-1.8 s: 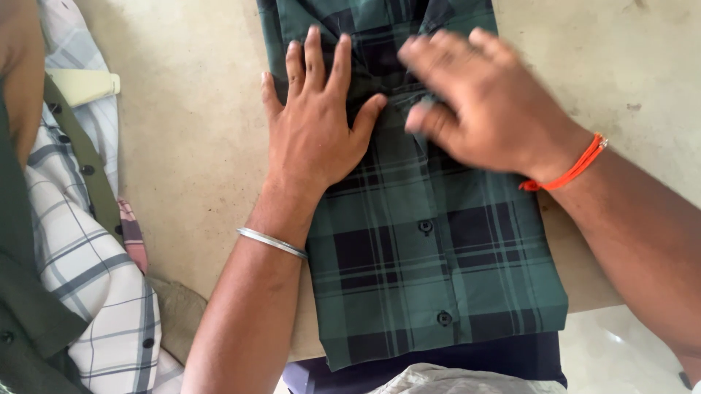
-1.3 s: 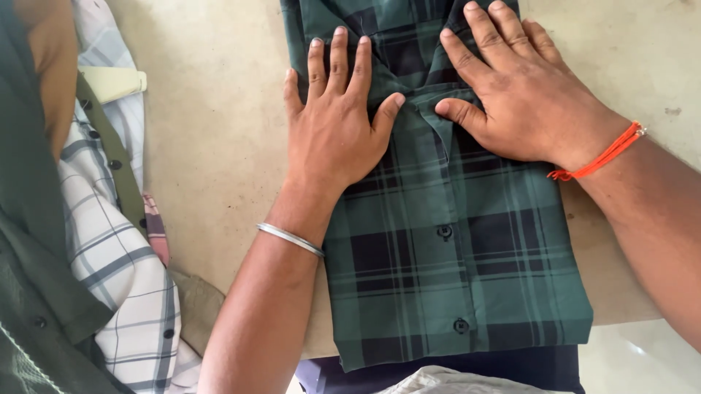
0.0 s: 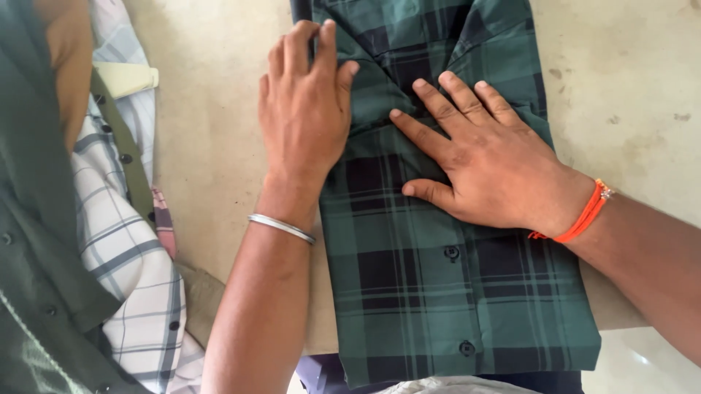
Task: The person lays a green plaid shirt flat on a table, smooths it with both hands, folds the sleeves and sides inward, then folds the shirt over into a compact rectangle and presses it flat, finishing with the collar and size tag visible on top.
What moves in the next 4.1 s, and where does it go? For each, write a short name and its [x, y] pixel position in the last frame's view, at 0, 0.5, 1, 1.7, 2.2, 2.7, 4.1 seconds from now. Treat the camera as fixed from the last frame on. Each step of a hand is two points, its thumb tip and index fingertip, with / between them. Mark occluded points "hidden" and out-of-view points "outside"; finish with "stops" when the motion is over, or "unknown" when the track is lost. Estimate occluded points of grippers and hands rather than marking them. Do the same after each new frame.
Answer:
green plaid shirt: [440, 181] [438, 186] [427, 191] [434, 187] stops
left hand: [356, 68]/[329, 31] [321, 191]/[302, 175] [312, 156]/[302, 146] [315, 132]/[315, 131] [304, 128]/[307, 113] [321, 142]/[322, 128] [439, 147]/[439, 87]
right hand: [406, 189]/[398, 112] [406, 192]/[398, 112] [405, 193]/[395, 115] [406, 192]/[396, 115] [405, 191]/[396, 115] [404, 192]/[394, 116] [530, 83]/outside

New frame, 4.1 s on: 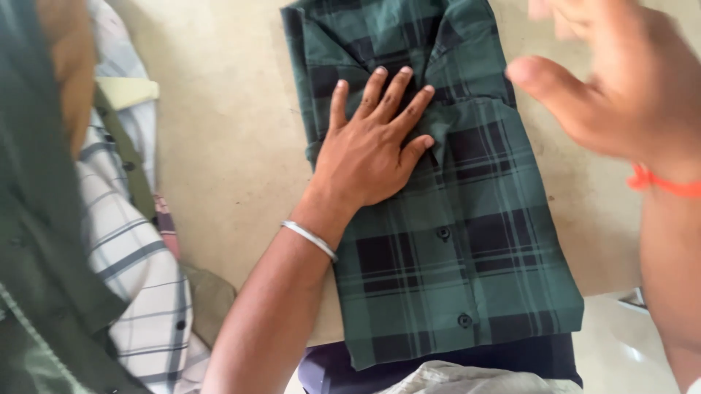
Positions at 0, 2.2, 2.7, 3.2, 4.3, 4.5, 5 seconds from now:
green plaid shirt: [425, 175] [417, 118] [443, 158] [477, 211] [416, 169] stops
left hand: [427, 138]/[425, 86] [236, 44]/[234, 33] [219, 34]/[259, 28] [343, 96]/[341, 50] [364, 86]/[362, 46] [347, 77]/[344, 35] [348, 79]/[347, 35]
right hand: [503, 73]/outside outside unknown

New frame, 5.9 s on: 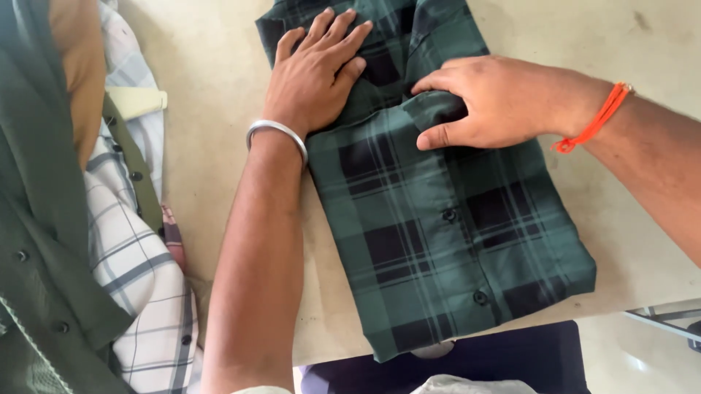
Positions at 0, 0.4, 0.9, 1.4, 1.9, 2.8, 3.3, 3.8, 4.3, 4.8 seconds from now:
green plaid shirt: [427, 159] [424, 160] [429, 159] [428, 171] [426, 177] [437, 200] [421, 178] stops
left hand: [362, 61]/[367, 20] [355, 54]/[362, 15] [354, 54]/[360, 15] [352, 58]/[357, 20] [302, 230]/[306, 97] [396, 385]/[407, 365] [402, 273]/[378, 241] [406, 267]/[345, 224] [384, 241]/[335, 222] [379, 247]/[350, 226]
right hand: [424, 144]/[419, 92] [421, 156]/[416, 114] [441, 159]/[429, 113] [470, 194]/[445, 159] [524, 241]/[497, 200] [596, 266]/[600, 130] [547, 207]/[525, 196] [551, 200]/[535, 188] [544, 189]/[525, 161] [545, 186]/[525, 163]

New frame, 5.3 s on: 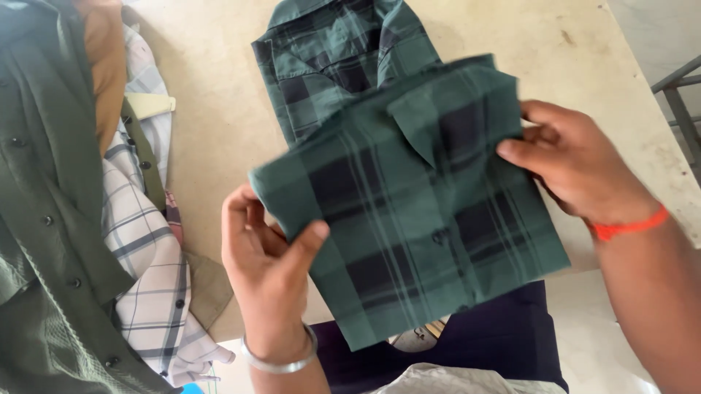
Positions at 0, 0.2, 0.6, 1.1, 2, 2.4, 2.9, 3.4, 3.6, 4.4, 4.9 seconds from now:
green plaid shirt: [405, 170] [390, 163] [379, 164] [379, 166] [399, 166] [397, 165] [392, 164] stops
left hand: [325, 220]/[273, 181] [318, 196]/[272, 158] [325, 193]/[284, 143] [371, 171]/[330, 122] [401, 165]/[372, 118] [440, 153]/[470, 109] [471, 128]/[476, 133] [469, 135]/[488, 128] [487, 139]/[497, 118] [476, 232]/[453, 149] [358, 317]/[375, 278]
right hand: [503, 148]/[487, 121] [468, 140]/[460, 113] [427, 218]/[431, 141] [410, 188]/[419, 125] [501, 164]/[506, 149] [512, 151]/[497, 140] [506, 150]/[509, 136] [490, 165]/[497, 158] [496, 160]/[506, 121] [455, 260]/[476, 196] [500, 303]/[478, 242]

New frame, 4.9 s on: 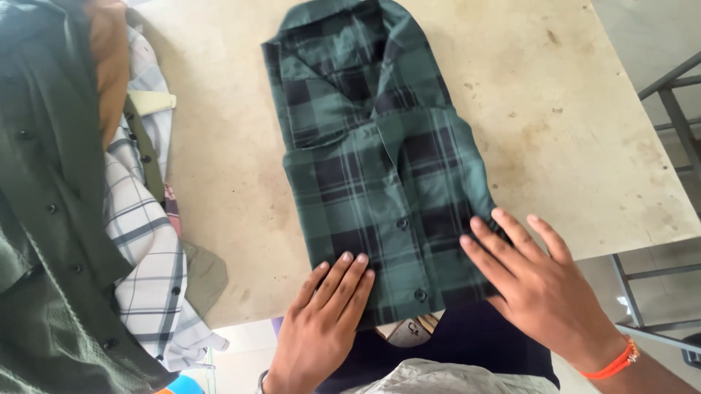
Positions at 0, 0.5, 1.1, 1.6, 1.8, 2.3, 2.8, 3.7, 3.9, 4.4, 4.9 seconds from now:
green plaid shirt: [381, 164] [423, 226] [396, 126] [376, 130] [374, 128] [374, 128] [379, 124] [496, 101] [512, 98] [460, 135] [441, 147]
left hand: [348, 306]/[365, 268] [313, 315]/[298, 289] [323, 131]/[284, 85] [321, 152]/[275, 86] [318, 140]/[303, 81] [368, 151]/[341, 114] [294, 94]/[293, 89] [262, 94]/[272, 94] [263, 97]/[273, 97] [311, 112]/[312, 100] [339, 139]/[334, 108]
right hand: [485, 295]/[463, 235] [619, 265]/[611, 268] [438, 60]/[458, 17] [375, 169]/[359, 125] [366, 169]/[354, 117] [393, 150]/[394, 80] [400, 218]/[373, 149] unknown

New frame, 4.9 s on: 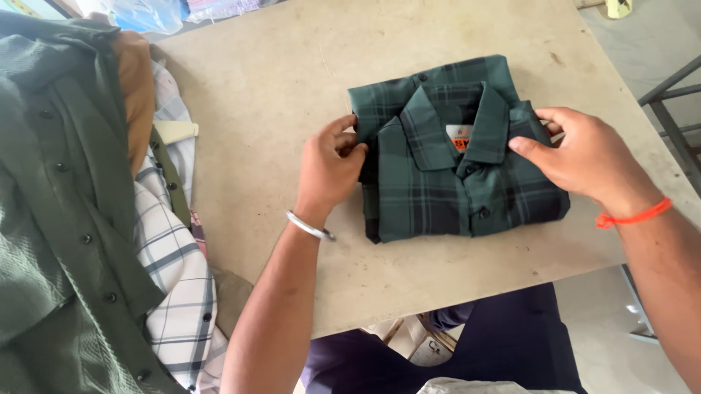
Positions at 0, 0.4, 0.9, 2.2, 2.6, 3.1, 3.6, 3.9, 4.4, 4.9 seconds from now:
green plaid shirt: [458, 153] [454, 176] [459, 171] [437, 162] [437, 162] [437, 162] [439, 185] [439, 194] [433, 181] [425, 178]
left hand: [362, 146]/[356, 117] [357, 142]/[343, 108] [384, 154]/[377, 140] [358, 130]/[356, 90] [434, 157]/[405, 114] [393, 134]/[374, 98] [390, 137]/[364, 129] [390, 132]/[363, 127] [380, 127]/[349, 145] [375, 127]/[353, 117]
right hand: [518, 144]/[530, 121] [533, 164]/[549, 143] [555, 150]/[580, 135] [456, 270]/[431, 201] [452, 261]/[432, 196] [429, 181]/[444, 126] [458, 137]/[474, 81] [478, 152]/[471, 81] [464, 124]/[478, 77] [420, 274]/[382, 225]

